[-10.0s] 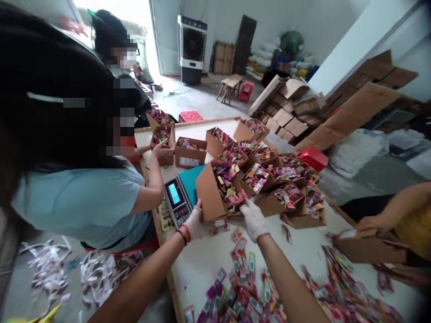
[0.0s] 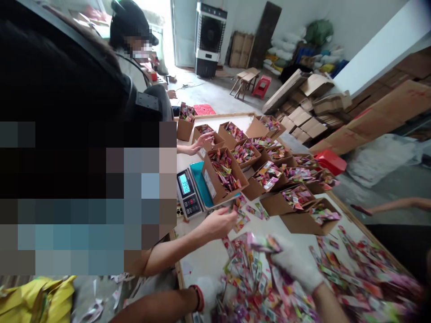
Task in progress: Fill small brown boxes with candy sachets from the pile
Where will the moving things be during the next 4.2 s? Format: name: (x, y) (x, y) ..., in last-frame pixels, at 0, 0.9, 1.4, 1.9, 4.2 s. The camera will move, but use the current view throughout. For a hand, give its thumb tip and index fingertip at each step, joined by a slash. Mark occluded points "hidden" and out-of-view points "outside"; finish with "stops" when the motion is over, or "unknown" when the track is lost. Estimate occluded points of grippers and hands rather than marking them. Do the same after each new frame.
small brown cardboard box: (288, 201) (288, 201) (292, 195) (268, 222) (222, 181)
left hand: (226, 211)/(228, 214) (213, 231)/(213, 235) (238, 208)/(248, 211) (235, 220)/(249, 225) (247, 255)/(244, 253)

